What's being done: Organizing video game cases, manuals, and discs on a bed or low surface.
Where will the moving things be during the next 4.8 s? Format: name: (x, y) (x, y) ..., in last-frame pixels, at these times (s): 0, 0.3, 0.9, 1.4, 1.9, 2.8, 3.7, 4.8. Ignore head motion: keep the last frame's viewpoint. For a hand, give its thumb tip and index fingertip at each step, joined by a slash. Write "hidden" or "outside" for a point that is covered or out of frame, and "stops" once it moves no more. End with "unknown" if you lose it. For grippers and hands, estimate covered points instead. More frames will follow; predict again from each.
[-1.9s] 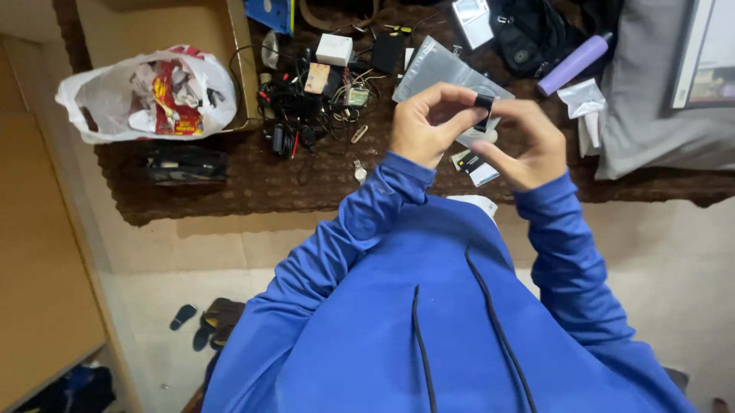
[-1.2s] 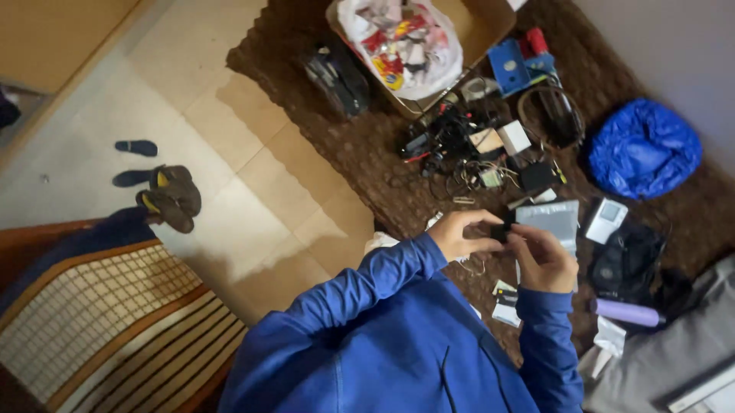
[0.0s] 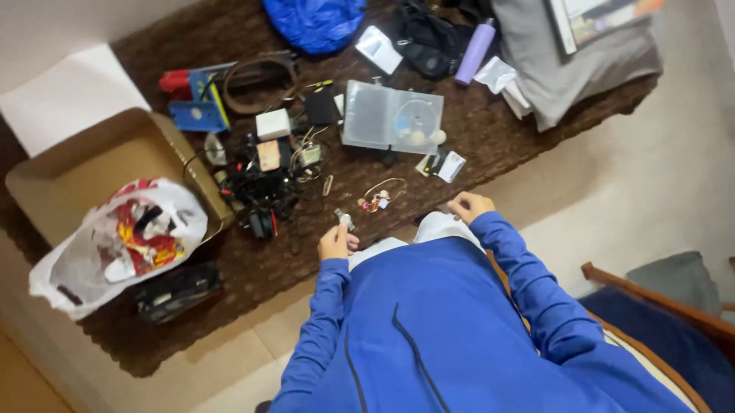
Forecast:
clear plastic game case: (392, 118) (392, 118) (392, 118) (403, 104) (468, 113) stops
orange folder with translucent cover: (603, 17) (603, 17) (603, 17) (603, 17) (603, 17) outside (547, 9) (536, 23)
white Call of Duty leaflet: hidden outside outside outside outside outside (539, 15) (519, 32)
left hand: (343, 223)/(351, 233) (370, 190)/(378, 204) (470, 184)/(469, 191) (432, 195)/(438, 200) (445, 151)/(448, 157) (603, 55)/(573, 25) (553, 51)/(536, 51) (555, 41)/(565, 53)
right hand: (450, 204)/(454, 209) (513, 171)/(517, 179) (471, 140)/(470, 140) (453, 84)/(454, 86) (562, 104)/(561, 94) (638, 21)/(641, 16) outside outside

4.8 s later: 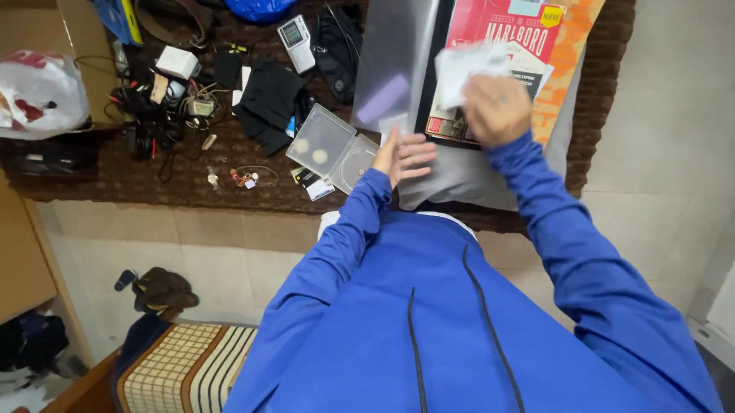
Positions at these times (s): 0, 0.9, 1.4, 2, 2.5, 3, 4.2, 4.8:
orange folder with translucent cover: (500, 69) (500, 57) (500, 57) (500, 57) (500, 57) (500, 57) (506, 56) (484, 49)
white Call of Duty leaflet: (471, 71) (348, 147) stops
flat Marlboro cardboard pack: (505, 52) (551, 28) (690, 41) (642, 57) (640, 49) (653, 50) (515, 50) (515, 50)
Call of Duty Ghosts cover insert: (450, 128) (450, 128) (450, 128) (506, 100) (500, 101) (499, 101) (307, 174) (222, 194)
Destiny game booklet: hidden (468, 60) (493, 38) (485, 30) (478, 33) (465, 38) (273, 153) (230, 163)
blue promotional leaflet: hidden (521, 69) (521, 69) (516, 57) (509, 54) (499, 53) (310, 179) (292, 180)
left hand: (395, 124)/(424, 138) (385, 147)/(382, 143) (489, 69)/(445, 30) (468, 57)/(451, 42) (459, 57)/(451, 50) (450, 62)/(441, 50) (287, 150)/(308, 128) (229, 210)/(231, 176)
right hand: (463, 106)/(465, 91) (571, 72)/(570, 60) outside (721, 93)/(707, 79) (722, 81)/(707, 64) outside/(718, 76) (425, 131)/(426, 108) (406, 89)/(407, 76)

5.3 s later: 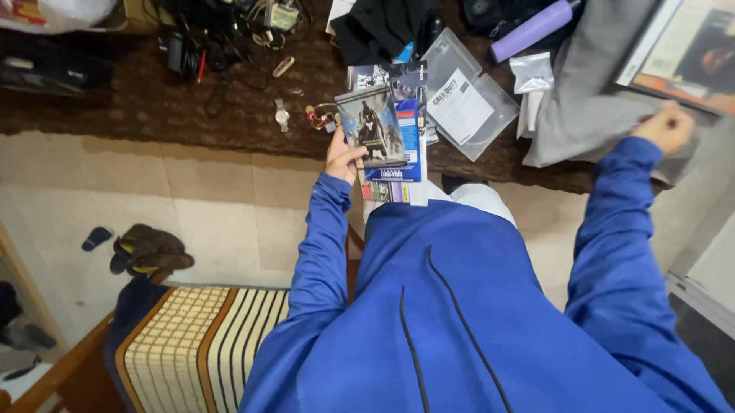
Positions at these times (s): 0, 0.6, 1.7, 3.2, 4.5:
orange folder with translucent cover: (683, 52) (631, 89) hidden hidden hidden
white Call of Duty leaflet: (461, 107) (468, 113) (492, 99) (496, 83) (467, 104)
Call of Duty Ghosts cover insert: (390, 143) (373, 129) (344, 124) (368, 175) (517, 201)
Destiny game booklet: (371, 126) (384, 108) (354, 106) (386, 80) (438, 56)
blue promotional leaflet: (402, 151) (400, 135) (368, 137) (372, 128) (416, 107)
left hand: (364, 150)/(355, 115) (369, 140)/(347, 114) (333, 127)/(320, 111) (353, 147)/(337, 128) (443, 130)/(452, 121)
right hand: (677, 98)/(667, 109) (489, 137)/(496, 134) (472, 128)/(483, 118) (459, 114)/(472, 100) (529, 209)/(529, 203)

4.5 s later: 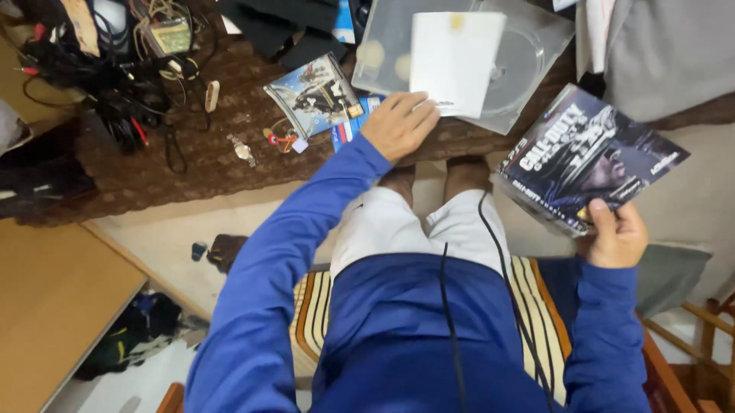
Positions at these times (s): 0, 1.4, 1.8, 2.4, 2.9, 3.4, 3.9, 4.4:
clear plastic game case: (465, 60) (495, 74) (508, 61) (499, 66) (493, 75) (491, 71) (492, 67) (493, 63)
white Call of Duty leaflet: (455, 63) (307, 88) stops
Call of Duty Ghosts cover insert: (591, 161) (619, 211) (605, 219) (514, 167) (506, 155) (513, 154) (475, 138) (473, 118)
left hand: (422, 128)/(433, 109) (554, 136)/(552, 106) (483, 103)/(486, 64) (472, 19)/(456, 27) (451, 19)/(439, 31) (464, 8)/(455, 25) (497, 18)/(487, 32) (503, 13)/(493, 29)
right hand: (595, 207)/(599, 191) (632, 248)/(639, 224) (637, 256)/(626, 217) (515, 184)/(518, 172) (507, 175)/(513, 160) (516, 177)/(516, 162) (477, 166)/(483, 151) (470, 151)/(466, 147)

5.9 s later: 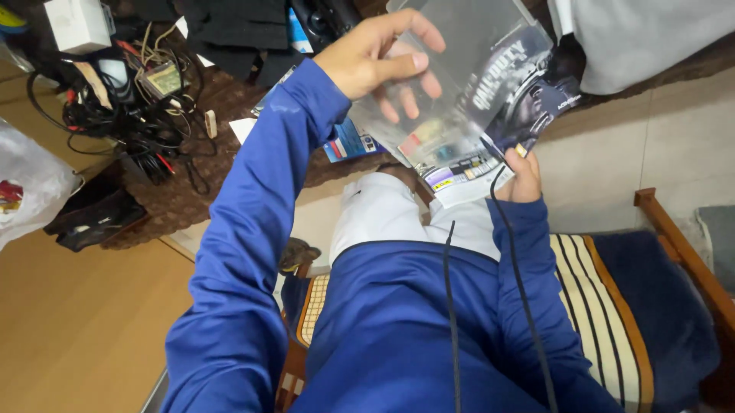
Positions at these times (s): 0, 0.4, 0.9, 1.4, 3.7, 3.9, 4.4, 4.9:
clear plastic game case: (448, 78) (457, 78) (453, 83) (460, 84) (450, 46) (450, 51) (453, 58) (452, 58)
Call of Duty Ghosts cover insert: (488, 120) (498, 122) (497, 124) (469, 102) (450, 54) (450, 56) (457, 63) (456, 63)
left hand: (425, 61)/(438, 49) (426, 66)/(441, 52) (422, 86)/(442, 74) (431, 70)/(439, 34) unknown
right hand: (513, 154)/(506, 138) (531, 147)/(512, 132) (543, 140)/(521, 125) (541, 116)/(504, 87) (525, 26)/(509, 17) (526, 26)/(510, 18) (548, 31)/(536, 24) (531, 48)/(525, 63)

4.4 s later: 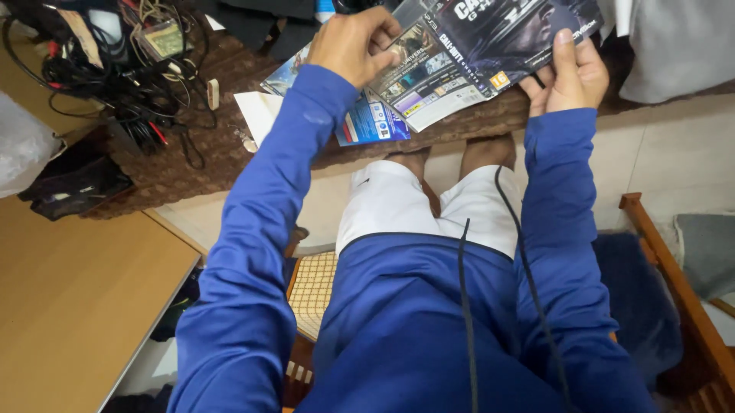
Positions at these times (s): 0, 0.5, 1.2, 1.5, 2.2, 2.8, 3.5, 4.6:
clear plastic game case: (465, 52) (464, 51) (469, 52) (468, 52) (470, 83) (474, 108) (499, 282) (429, 324)
Call of Duty Ghosts cover insert: (469, 57) (468, 57) (471, 56) (470, 56) (470, 88) (474, 113) (499, 286) (431, 327)
left hand: (398, 58)/(394, 35) (391, 52)/(384, 40) (392, 51)/(385, 32) (425, 30)/(404, 3) (389, 58)/(391, 47) (375, 80)/(377, 55) (373, 309)/(390, 277) (322, 355)/(339, 326)
right hand: (567, 32)/(554, 23) (545, 48)/(538, 63) (542, 54)/(535, 65) (545, 59)/(540, 59) (529, 138)/(515, 109) (538, 149)/(546, 110) (641, 298)/(667, 232) (588, 349)/(593, 302)

